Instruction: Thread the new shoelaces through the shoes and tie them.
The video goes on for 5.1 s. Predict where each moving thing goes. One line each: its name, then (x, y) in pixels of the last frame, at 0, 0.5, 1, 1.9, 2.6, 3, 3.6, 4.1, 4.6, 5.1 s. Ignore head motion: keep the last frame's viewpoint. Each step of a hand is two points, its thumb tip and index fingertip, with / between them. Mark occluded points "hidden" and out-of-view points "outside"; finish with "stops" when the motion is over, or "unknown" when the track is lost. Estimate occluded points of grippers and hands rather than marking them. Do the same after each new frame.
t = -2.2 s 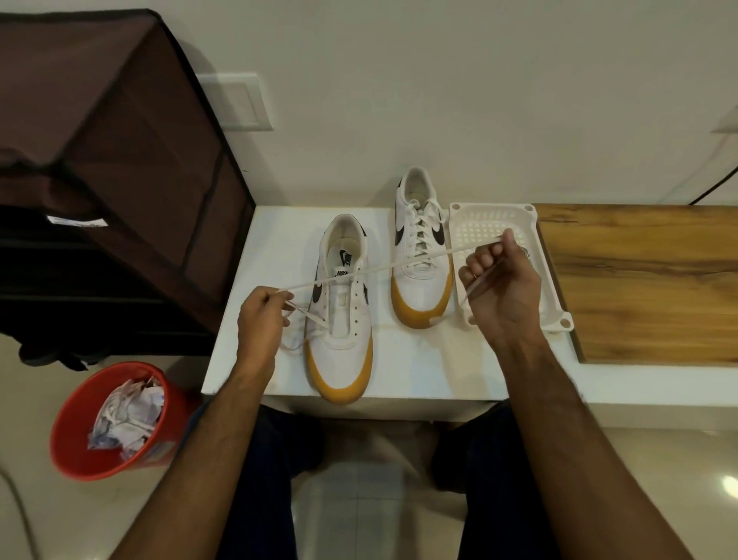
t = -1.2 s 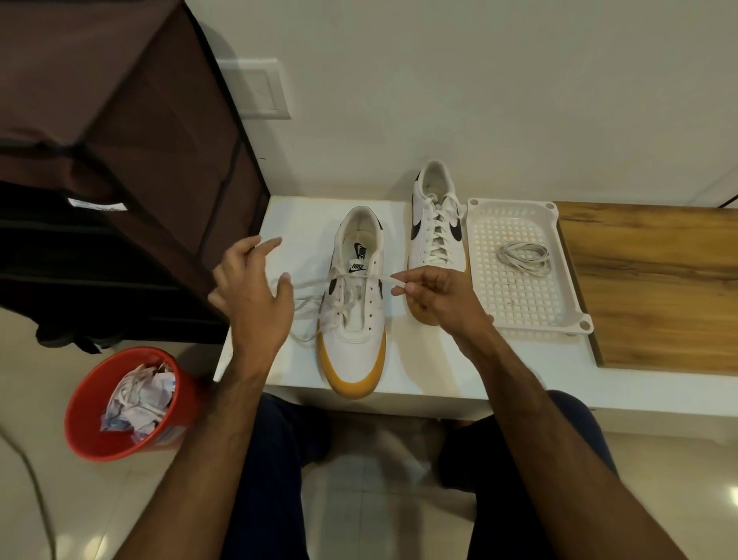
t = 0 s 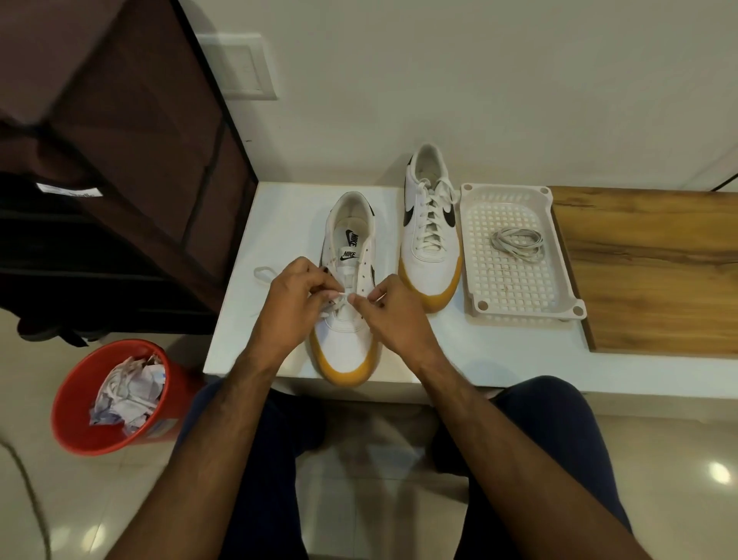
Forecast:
white shoelace: (343, 296) (352, 308) (353, 311) (347, 306) (351, 310) (352, 313) (356, 319) (357, 323) (357, 303) (365, 308)
left hand: (331, 293)/(337, 287) (348, 306)/(350, 302) (351, 309)/(355, 305) (352, 305)/(355, 298) (356, 316)/(359, 304) (352, 318)/(355, 309) (354, 323)/(358, 317) (371, 344)/(365, 280) (377, 329)/(344, 252) (379, 324)/(339, 250)
right hand: (352, 293)/(373, 298) (370, 293)/(374, 301) (372, 294)/(374, 299) (365, 322)/(374, 301) (366, 325)/(375, 305) (364, 327)/(373, 307) (368, 328)/(368, 323) (362, 323)/(364, 323) (380, 294)/(386, 292) (418, 250)/(428, 272)

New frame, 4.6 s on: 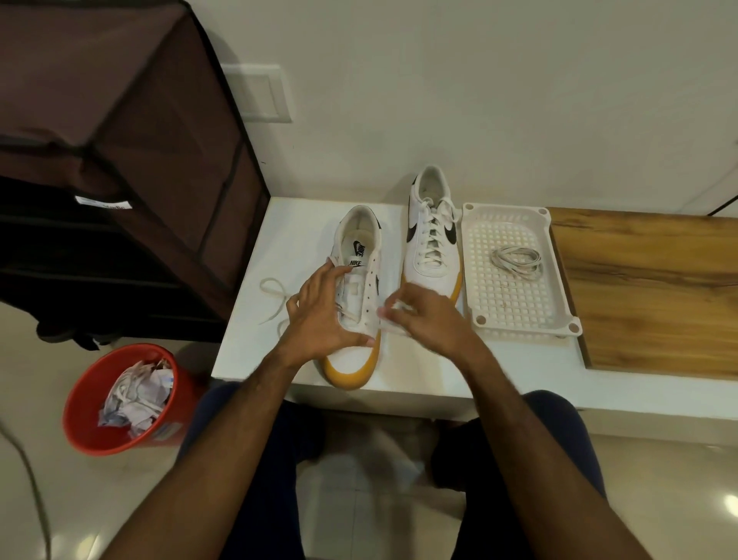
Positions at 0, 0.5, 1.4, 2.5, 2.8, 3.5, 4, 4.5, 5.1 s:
white shoelace: (360, 314) (366, 318) (373, 321) (352, 322) (347, 329) (310, 186) (269, 48) (281, 203) (349, 327)
left hand: (378, 339)/(349, 265) (380, 334)/(344, 263) (375, 327)/(332, 260) (328, 313)/(318, 334) (303, 227)/(291, 267) unknown
right hand: (381, 306)/(388, 304) (418, 265)/(427, 286) (404, 291)/(417, 298) (394, 280)/(395, 301) (406, 233)/(420, 267) unknown

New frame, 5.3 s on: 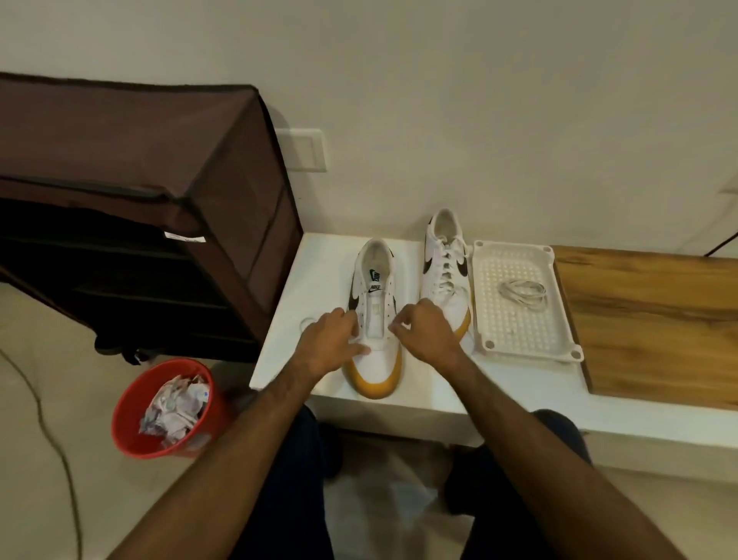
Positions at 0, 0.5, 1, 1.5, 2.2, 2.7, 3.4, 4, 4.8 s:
white shoelace: (375, 339) (371, 338) (373, 338) (367, 199) (358, 206) (373, 340) stops
left hand: (369, 350)/(354, 335) (350, 330)/(345, 337) (342, 311)/(349, 316) outside outside (343, 325)/(334, 316) (352, 330)/(353, 331) (363, 331)/(359, 335) (314, 278)/(338, 281)
right hand: (392, 325)/(397, 329) (381, 333)/(398, 331) (392, 313)/(393, 320) outside outside (437, 280)/(422, 278) (382, 324)/(399, 322) (382, 324)/(400, 321) (424, 309)/(411, 308)

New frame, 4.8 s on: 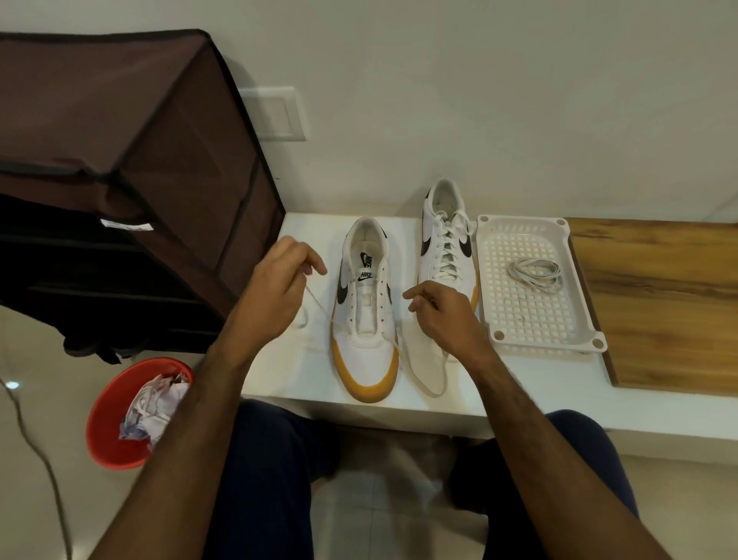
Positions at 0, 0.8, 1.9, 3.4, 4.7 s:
white shoelace: (361, 334) (372, 312) (365, 321) (410, 329) (390, 324)
left hand: (290, 268)/(319, 271) (367, 300)/(372, 292) (361, 319)/(362, 316) (395, 341)/(388, 299) (360, 295)/(379, 295)
right hand: (423, 298)/(408, 297) (379, 296)/(377, 293) (372, 311)/(390, 310) (453, 265)/(461, 272) (388, 309)/(393, 315)

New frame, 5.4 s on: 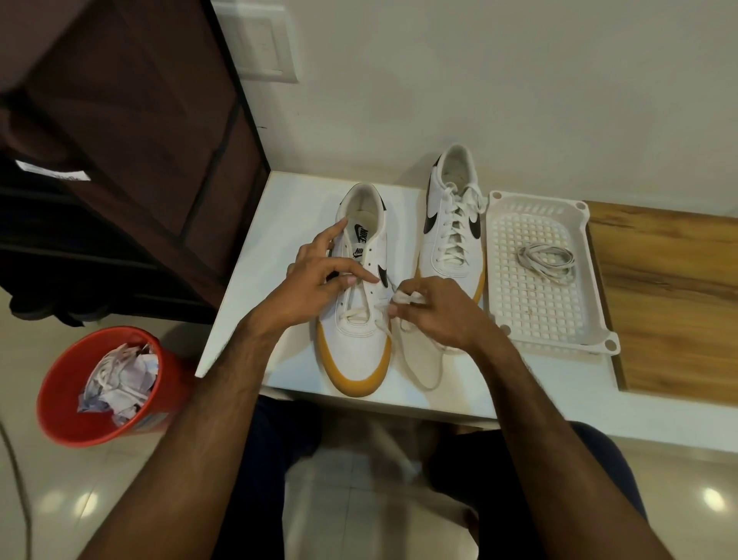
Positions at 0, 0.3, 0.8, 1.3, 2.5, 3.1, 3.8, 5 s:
white shoelace: (394, 314) (411, 309) (422, 316) (397, 304) (392, 295) (386, 286) (401, 294) (374, 292)
left hand: (355, 279)/(373, 276) (361, 286)/(380, 281) (412, 374)/(427, 365) (363, 257)/(374, 255) (359, 259)/(361, 243) (391, 278)/(372, 271) (384, 280)/(399, 238) (364, 273)/(356, 256)
right hand: (389, 305)/(394, 309) (420, 260)/(420, 269) (444, 236)/(453, 210) (414, 240)/(387, 272) (439, 224)/(385, 254) (430, 228)/(369, 245) (416, 270)/(404, 263) (382, 277)/(375, 273)

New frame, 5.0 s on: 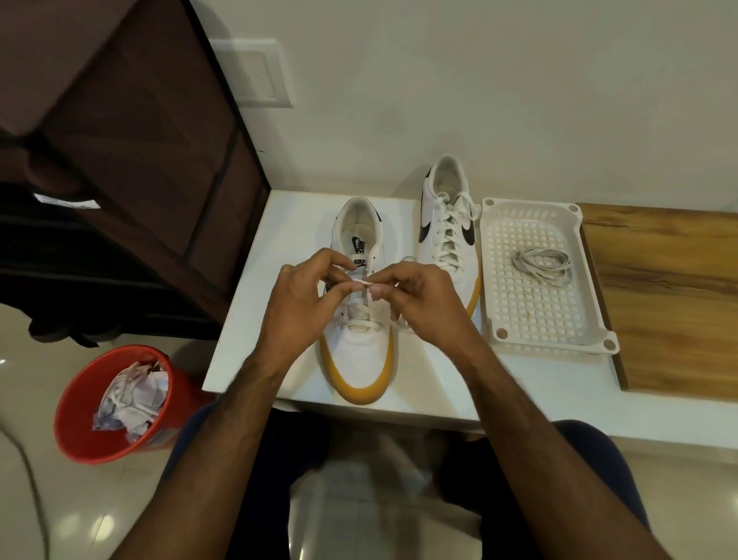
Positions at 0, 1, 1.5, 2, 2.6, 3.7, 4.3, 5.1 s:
white shoelace: (369, 300) (391, 334) (360, 314) (347, 317) (346, 319) (351, 321) (377, 328) (333, 308)
left hand: (359, 283)/(351, 266) (363, 293)/(333, 282) (340, 300)/(332, 293) (338, 298)/(332, 292) (340, 294)/(333, 292) (332, 305)/(329, 299) (324, 290)/(319, 288) (322, 282)/(316, 287)
right hand: (377, 286)/(369, 282) (362, 301)/(358, 298) (354, 306)/(346, 301) (349, 302)/(352, 307) (363, 318)/(356, 310) (356, 299)/(342, 284) (364, 294)/(349, 287) (366, 301)/(346, 297)

